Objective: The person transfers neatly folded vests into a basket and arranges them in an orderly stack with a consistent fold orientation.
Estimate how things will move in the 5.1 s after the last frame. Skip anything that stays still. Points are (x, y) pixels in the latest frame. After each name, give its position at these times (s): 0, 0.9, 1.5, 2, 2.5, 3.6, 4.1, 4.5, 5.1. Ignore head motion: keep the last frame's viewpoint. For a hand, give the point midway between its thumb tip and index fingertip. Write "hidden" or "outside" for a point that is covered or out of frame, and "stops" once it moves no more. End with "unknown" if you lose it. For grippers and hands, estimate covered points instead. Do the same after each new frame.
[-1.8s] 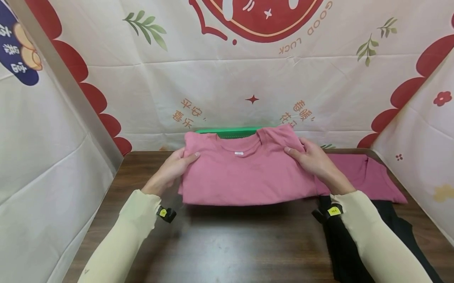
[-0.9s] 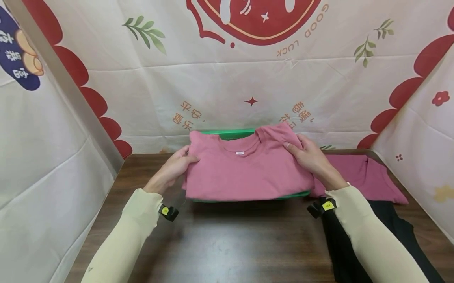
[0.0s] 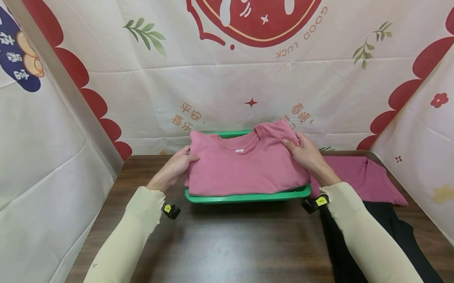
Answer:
light pink folded vest: (246, 165) (246, 169) (245, 172) stops
left hand: (205, 151) (210, 156) (211, 158) (211, 158) (212, 165) (214, 182) (215, 183) (222, 181) (237, 187)
right hand: (292, 140) (288, 150) (286, 155) (286, 155) (286, 156) (289, 175) (286, 170) (291, 168) (305, 178)

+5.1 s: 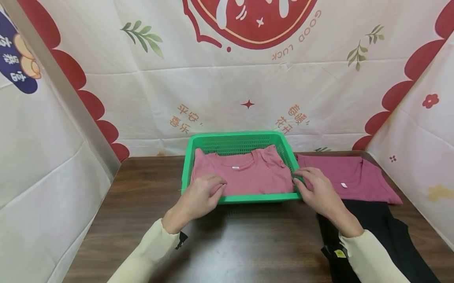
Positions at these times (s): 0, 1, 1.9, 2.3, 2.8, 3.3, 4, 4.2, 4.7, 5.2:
black folded vest with white logo: (375, 228) (375, 228) (375, 228) (375, 228) (375, 228) (375, 228) (375, 228) (369, 246) (365, 247) (354, 246)
left hand: (234, 187) (274, 228) (298, 232) (310, 229) (321, 228) (329, 233) (335, 235) (336, 236) (340, 239) (335, 239)
right hand: (301, 178) (335, 198) (365, 212) (375, 216) (391, 223) (412, 237) (413, 243) (408, 241) (401, 237) (387, 236)

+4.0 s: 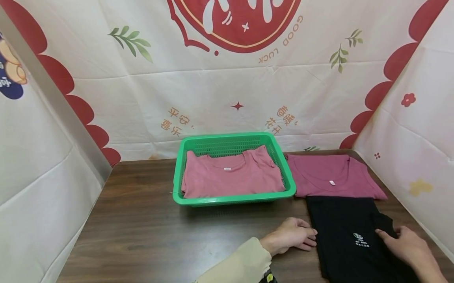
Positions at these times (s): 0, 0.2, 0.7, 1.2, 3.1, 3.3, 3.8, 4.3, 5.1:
black folded vest with white logo: (355, 240) (356, 239) (351, 239) (340, 239) (335, 237) (332, 237) (325, 234) (321, 231) (306, 222)
left hand: (323, 231) (324, 232) (328, 234) (324, 235) (313, 229) (313, 230) (316, 233) (318, 235) (318, 230)
right hand: (397, 236) (393, 234) (386, 231) (373, 230) unknown

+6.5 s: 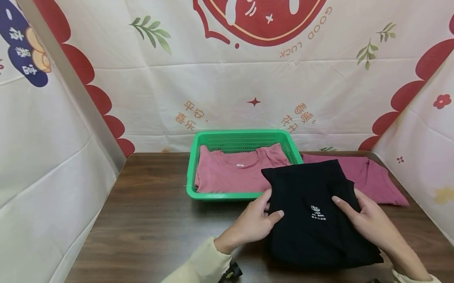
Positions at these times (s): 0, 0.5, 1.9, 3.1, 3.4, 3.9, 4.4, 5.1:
black folded vest with white logo: (316, 215) (299, 205) (264, 183) (252, 176) (248, 176) (246, 172) (245, 168) (247, 164)
left hand: (287, 197) (274, 187) (239, 171) (229, 163) (224, 161) (223, 159) (221, 156) (224, 153)
right hand: (342, 192) (324, 184) (291, 164) (279, 158) (277, 157) (278, 153) (281, 158) (279, 153)

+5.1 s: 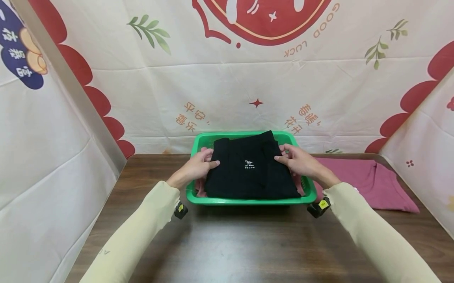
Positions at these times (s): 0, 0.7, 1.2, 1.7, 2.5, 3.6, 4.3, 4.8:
left hand: (225, 156) (226, 162) (224, 166) (226, 160) (226, 163) (229, 170) (224, 183) (224, 185)
right hand: (282, 156) (285, 161) (283, 164) (284, 165) (282, 165) (281, 167) (277, 177) (274, 185)

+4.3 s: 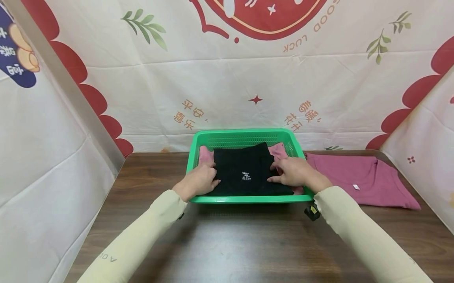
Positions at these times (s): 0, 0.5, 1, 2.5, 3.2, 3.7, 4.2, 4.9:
left hand: (223, 182) (223, 184) (224, 180) (228, 192) (238, 206) (266, 225) (291, 242) (318, 238)
right hand: (276, 175) (274, 183) (274, 183) (310, 180) (334, 189) (353, 193) (364, 192) (382, 192)

